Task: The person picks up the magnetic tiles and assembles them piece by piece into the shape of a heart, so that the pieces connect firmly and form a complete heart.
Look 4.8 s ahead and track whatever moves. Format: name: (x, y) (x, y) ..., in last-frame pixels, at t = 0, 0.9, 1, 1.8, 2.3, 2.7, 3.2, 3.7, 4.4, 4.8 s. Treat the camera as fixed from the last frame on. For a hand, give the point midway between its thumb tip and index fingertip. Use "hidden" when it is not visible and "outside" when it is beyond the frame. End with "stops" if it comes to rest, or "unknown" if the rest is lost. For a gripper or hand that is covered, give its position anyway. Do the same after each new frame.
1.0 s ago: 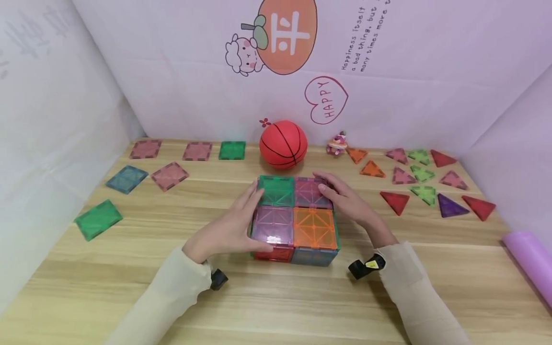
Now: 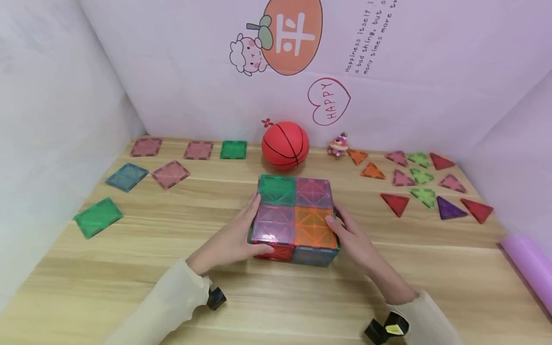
multicolored magnetic tile box: (295, 219) (246, 202) stops
purple square tile: (274, 225) (225, 206) stops
red triangle tile: (396, 203) (396, 203) (396, 203) (393, 203) (397, 208) (397, 212) (363, 221) (331, 233) (309, 244) (310, 245)
left hand: (272, 219) (224, 203) unknown
right hand: (333, 207) (282, 190) (283, 189) (395, 192) (400, 206) (402, 210) (372, 219) (339, 231) (315, 242) (323, 215)

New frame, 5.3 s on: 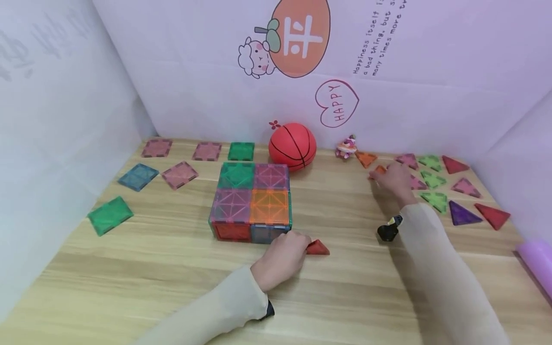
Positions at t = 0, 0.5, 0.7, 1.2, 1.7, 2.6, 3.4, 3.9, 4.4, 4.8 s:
red triangle tile: (317, 248) (317, 248) (317, 249) (321, 240) (325, 234) (324, 234) (325, 233) (325, 233) (333, 221) (340, 192)
orange triangle tile: (379, 172) (377, 179) (371, 190) (343, 234) (338, 237) (340, 238) (339, 237) (339, 238) (345, 222) (351, 187)
light green triangle tile: (436, 200) (436, 200) (436, 200) (436, 200) (436, 200) (433, 199) (369, 236) (363, 238) (361, 226) (363, 191)
left hand: (311, 250) (312, 251) (313, 252) (317, 242) (334, 236) (333, 237) (333, 237) (333, 237) (338, 225) (344, 191)
right hand: (382, 178) (381, 183) (377, 189) (348, 236) (345, 240) (438, 198) (370, 238) (356, 242) (419, 213) (457, 211)

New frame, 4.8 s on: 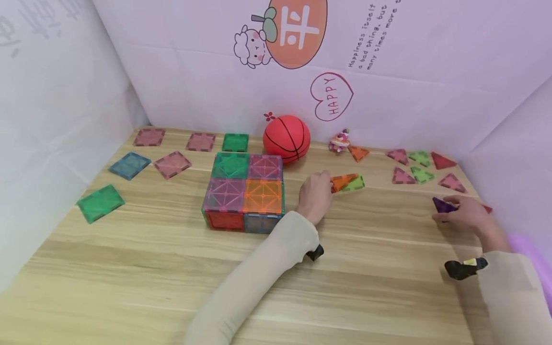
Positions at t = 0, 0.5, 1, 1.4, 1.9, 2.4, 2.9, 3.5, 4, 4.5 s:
multicolored magnetic tile box: (245, 192) (238, 187) (233, 183) stops
purple square tile: (224, 195) (218, 188) (213, 183) stops
red triangle tile: (333, 185) (321, 177) (314, 176) (316, 175) (315, 173) (306, 177) stops
orange triangle tile: (343, 180) (329, 174) (323, 172) stops
light green triangle tile: (355, 184) (340, 176) (336, 176) stops
dark purple triangle tile: (443, 205) (443, 204) (441, 202) (432, 210) (374, 217) (331, 220) (308, 227) (300, 224) stops
pink triangle tile: (401, 176) (401, 176) (401, 176) (401, 176) (401, 176) (401, 176) (401, 176) (399, 174) (398, 178) (366, 200)
left hand: (336, 184) (324, 176) (317, 171) (318, 171) (317, 170) (326, 214) (309, 227) stops
right hand: (445, 206) (446, 208) (448, 206) (433, 208) (379, 217) (329, 222) (316, 217) (400, 178) (399, 181) (366, 200)

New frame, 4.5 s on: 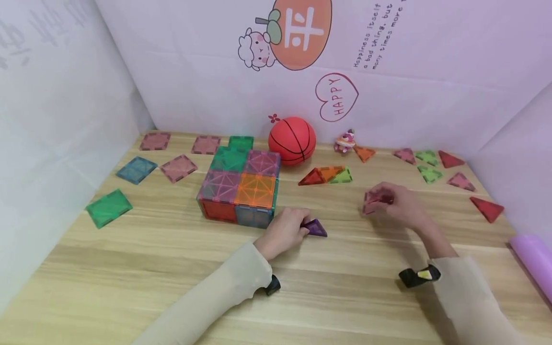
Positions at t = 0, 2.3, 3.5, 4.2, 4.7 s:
dark purple triangle tile: (315, 228) (316, 223) (316, 224) (322, 204) (328, 192)
pink triangle tile: (373, 201) (332, 225) (332, 226) (336, 204) (339, 189)
red triangle tile: (488, 209) (446, 211) (349, 230) (352, 205) (353, 191)
left hand: (313, 230) (328, 226) (328, 226) (332, 206) (335, 191)
right hand: (374, 200) (452, 214) (348, 232) (426, 180) (436, 174)

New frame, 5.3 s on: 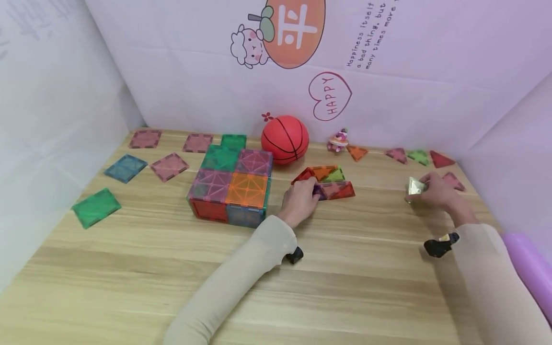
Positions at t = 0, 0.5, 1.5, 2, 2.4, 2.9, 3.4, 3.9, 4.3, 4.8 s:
light green triangle tile: (415, 188) (376, 208) (309, 227) stops
pink triangle tile: (453, 181) (453, 181) (453, 181) (453, 181) (431, 186) (407, 191) (387, 199) (364, 209) (333, 227) (325, 228)
left hand: (324, 190) (320, 190) (316, 230) (313, 231) (312, 233) (315, 231) (313, 232) (313, 233) (314, 233) (318, 233)
right hand: (418, 192) (385, 204) (321, 230) (417, 177) unknown

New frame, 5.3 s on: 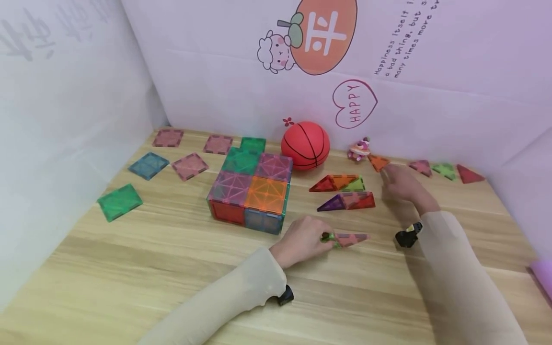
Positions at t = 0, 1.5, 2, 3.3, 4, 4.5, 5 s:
light green triangle tile: (329, 238) (330, 238) (330, 238) (351, 225) (351, 226) (350, 227) (345, 228)
pink triangle tile: (348, 239) (346, 238) (349, 239) (366, 223) stops
orange triangle tile: (379, 163) (394, 202) (400, 212) (380, 226) stops
pink triangle tile: (421, 167) (421, 167) (421, 167) (422, 165) (427, 193) (431, 214) (418, 249)
left hand: (341, 242) (340, 241) (341, 242) (358, 230) (353, 231) (352, 231) (342, 229)
right hand: (388, 174) (399, 204) (399, 213) (425, 177) unknown

